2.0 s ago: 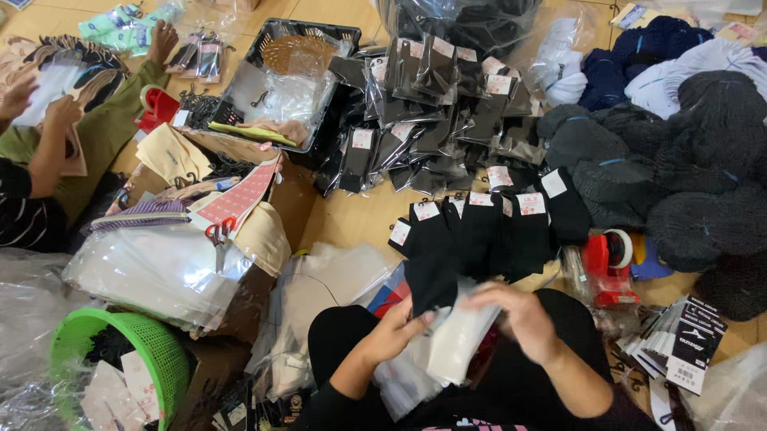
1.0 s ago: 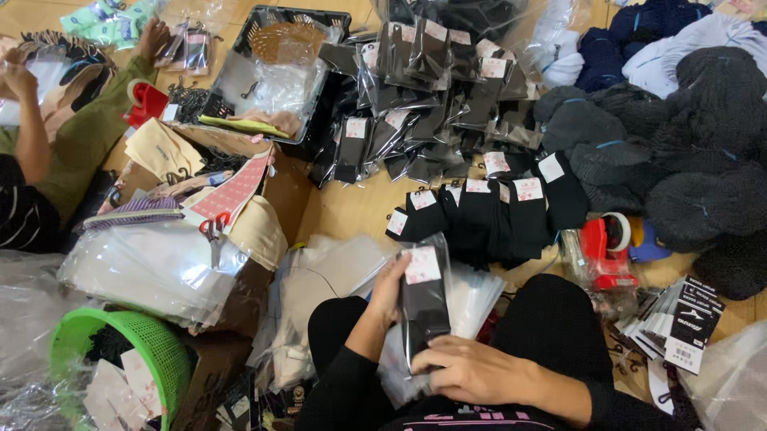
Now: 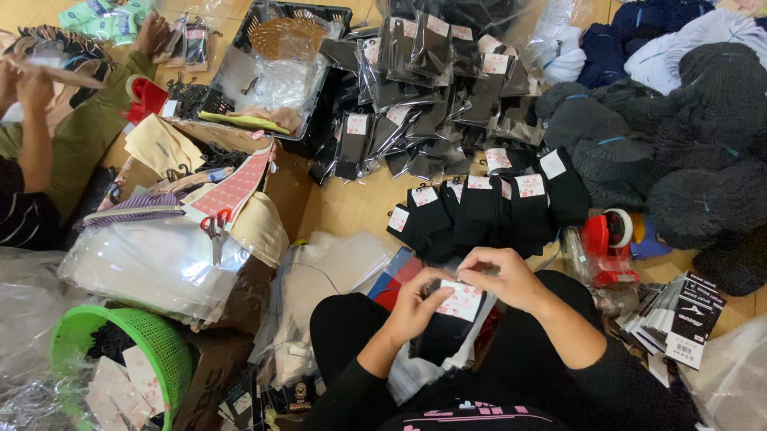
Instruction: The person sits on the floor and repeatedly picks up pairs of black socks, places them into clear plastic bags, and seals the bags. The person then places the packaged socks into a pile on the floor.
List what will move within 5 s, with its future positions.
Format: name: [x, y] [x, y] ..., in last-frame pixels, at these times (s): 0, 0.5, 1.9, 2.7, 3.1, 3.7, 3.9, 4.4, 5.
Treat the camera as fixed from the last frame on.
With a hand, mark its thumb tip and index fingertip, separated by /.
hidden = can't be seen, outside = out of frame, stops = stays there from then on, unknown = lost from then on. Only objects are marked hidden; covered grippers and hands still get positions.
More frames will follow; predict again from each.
black sock pair with label: [448, 321] [445, 280] [511, 348] [442, 52] [436, 38] stops
clear plastic bag: [448, 323] [447, 297] [509, 342] [442, 56] [436, 40] stops
black sock pair with label: [531, 214] [531, 214] [531, 214] [527, 222] [525, 224] [489, 285] [471, 256] [449, 287] [468, 326]
clear plastic bag: hidden hidden hidden [444, 308] [431, 294] [404, 231] [417, 225] [428, 224] [455, 298]
left hand: [454, 292]/[455, 278] [439, 294]/[443, 286] [481, 318]/[484, 297] [431, 316]/[420, 296] [409, 292]/[407, 295] [389, 210]/[392, 224] [400, 223]/[408, 221] [450, 236]/[438, 214] [439, 312]/[460, 275]
right hand: [460, 276]/[460, 280] [477, 324]/[448, 310] [580, 281]/[582, 280] [484, 160]/[504, 133] [525, 193]/[545, 189] [483, 265]/[486, 242] [476, 249]/[488, 236] [452, 261]/[460, 245] [468, 284]/[452, 288]

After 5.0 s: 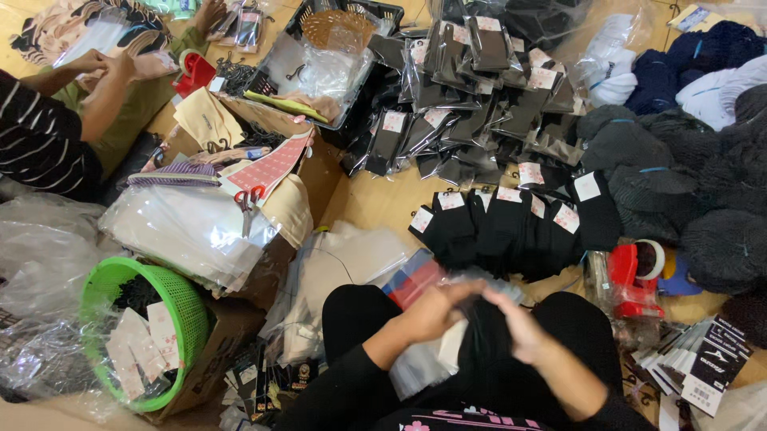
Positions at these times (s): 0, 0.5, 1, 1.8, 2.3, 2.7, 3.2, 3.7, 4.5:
black sock pair with label: [483, 335] [467, 270] [501, 271] [467, 345] [469, 348] [522, 306] [498, 287] [522, 338] [499, 351]
clear plastic bag: [473, 305] [468, 282] [489, 271] [467, 347] [469, 350] [517, 312] [495, 292] [522, 334] [497, 342]
left hand: [456, 316]/[483, 283] [473, 290]/[488, 243] [465, 285]/[507, 302] [475, 285]/[475, 285] [464, 290]/[470, 292] [493, 353]/[496, 331] [483, 287]/[490, 289] [496, 282]/[511, 275] [473, 284]/[480, 291]
right hand: [488, 294]/[470, 295] [485, 293]/[475, 298] [506, 256]/[506, 258] [481, 287]/[490, 292] [482, 290]/[485, 293] [573, 245]/[569, 248] [506, 313]/[488, 303] [539, 279]/[534, 277] [656, 316]/[653, 315]

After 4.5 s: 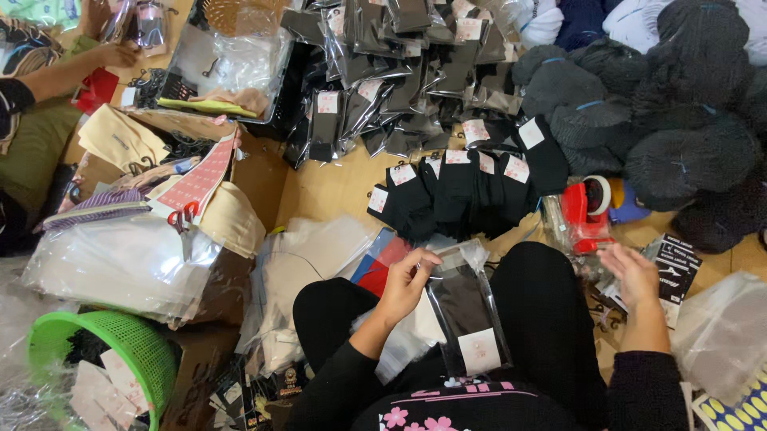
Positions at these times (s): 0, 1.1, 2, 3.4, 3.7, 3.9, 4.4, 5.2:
black sock pair with label: [465, 321] [365, 10] [339, 31] stops
clear plastic bag: [464, 311] [365, 16] [339, 34] stops
black sock pair with label: [544, 162] [544, 162] [510, 174] [455, 279] [434, 303] [439, 304] [444, 315] [435, 269]
clear plastic bag: hidden [429, 283] [423, 280] [389, 224] [407, 235] [418, 244] [439, 287] [431, 268]
left hand: [430, 260]/[439, 265] [415, 285]/[405, 278] [416, 277]/[404, 292] [380, 241]/[388, 227] [421, 256]/[421, 243] [435, 287]/[441, 263] [400, 314]/[432, 269] [420, 284]/[429, 260]
right hand: [613, 246]/[610, 245] [485, 141]/[494, 125] [507, 184]/[496, 191] [453, 255]/[451, 241] [437, 271]/[436, 258] [450, 269]/[451, 230] [458, 269]/[435, 274] [436, 267]/[433, 273]

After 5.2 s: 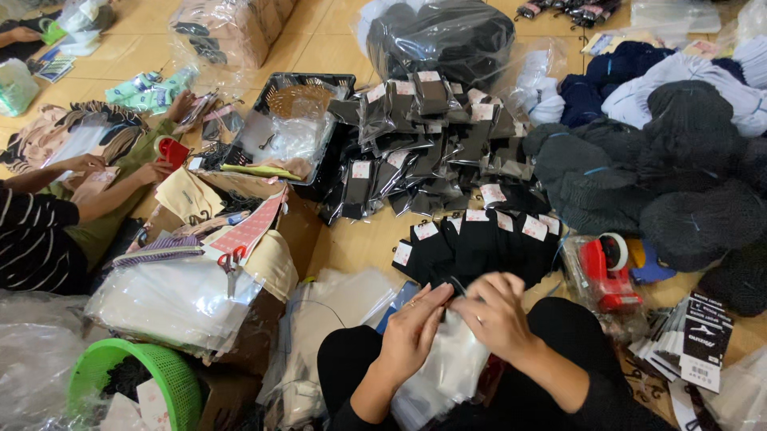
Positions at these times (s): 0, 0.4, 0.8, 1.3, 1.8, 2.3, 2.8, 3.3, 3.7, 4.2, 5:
black sock pair with label: [453, 291] [457, 286] [429, 341] [477, 318] [443, 285] [478, 359] [486, 360] [482, 359] [478, 356] [481, 358] [448, 87]
clear plastic bag: [451, 299] [456, 297] [430, 343] [475, 324] [442, 297] [475, 345] [485, 351] [480, 347] [475, 346] [478, 348] [447, 89]
left hand: [440, 312]/[448, 290] [419, 318]/[466, 335] [421, 308]/[423, 301] [472, 364]/[474, 341] [413, 291]/[437, 299] [445, 307]/[459, 303] [443, 316]/[459, 316] [439, 309]/[452, 319] [452, 314]/[446, 320] [458, 316]/[454, 321] [439, 356]/[426, 342]
right hand: [455, 302]/[452, 307] [456, 311]/[458, 312] [433, 371]/[442, 375] [499, 257]/[496, 256] [463, 317]/[457, 311] [480, 309]/[476, 303] [500, 300]/[496, 307] [620, 286]/[629, 289] [641, 305]/[638, 302] [477, 307]/[481, 271] [478, 240]/[482, 232]

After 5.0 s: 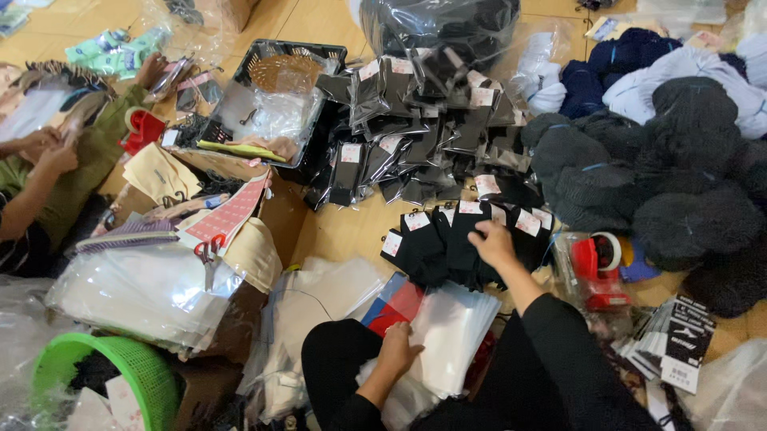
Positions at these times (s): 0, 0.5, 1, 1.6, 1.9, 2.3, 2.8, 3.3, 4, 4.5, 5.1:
black sock pair with label: [466, 239] [466, 239] [464, 237] [457, 258] [437, 313] [434, 354] [470, 370] [452, 326] [445, 324] [450, 324] [444, 337]
clear plastic bag: [437, 333] [436, 328] [438, 327] [406, 305] [361, 289] [412, 293] [392, 352] [412, 278] [399, 287] [410, 285] [429, 267]
left hand: [424, 348]/[412, 334] [405, 316]/[398, 331] [425, 335]/[426, 346] [390, 294]/[393, 294] [363, 268]/[364, 276] [415, 332]/[413, 333] [386, 339]/[398, 334] [415, 304]/[428, 316] [399, 283]/[400, 285] [410, 278]/[418, 271] [445, 287]/[442, 274]
right hand: [470, 234]/[475, 225] [465, 236]/[482, 219] [467, 239]/[472, 225] [472, 250]/[484, 220] [469, 300]/[454, 280] [437, 335]/[433, 319] [468, 350]/[462, 340] [464, 300]/[455, 292] [457, 302]/[458, 285] [456, 307]/[454, 291] [447, 311]/[444, 296]

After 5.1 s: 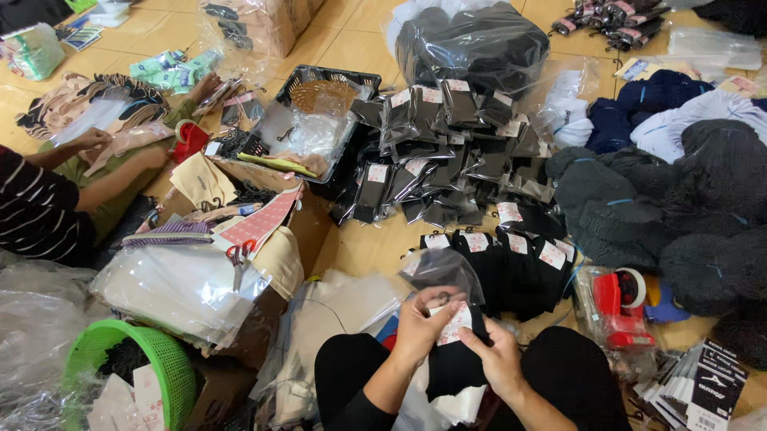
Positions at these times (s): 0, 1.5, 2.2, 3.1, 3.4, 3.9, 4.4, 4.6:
black sock pair with label: [457, 350] [487, 349] [476, 326] [477, 308] [462, 316] [457, 350] [459, 366] [454, 366]
clear plastic bag: [446, 285] [461, 299] [474, 329] [475, 315] [460, 323] [456, 355] [456, 373] [451, 373]
left hand: [460, 305]/[458, 292] [479, 350]/[482, 342] [448, 349]/[456, 297] [475, 345]/[491, 333] [417, 297]/[460, 302] [463, 325]/[454, 297] [471, 341]/[460, 296] [471, 348]/[466, 292]
right hand: [461, 330]/[459, 316] [493, 327]/[485, 316] [533, 306]/[492, 366] [488, 309]/[484, 310] [458, 399]/[475, 409] [473, 327]/[472, 311] [480, 314]/[479, 311] [475, 320]/[471, 321]

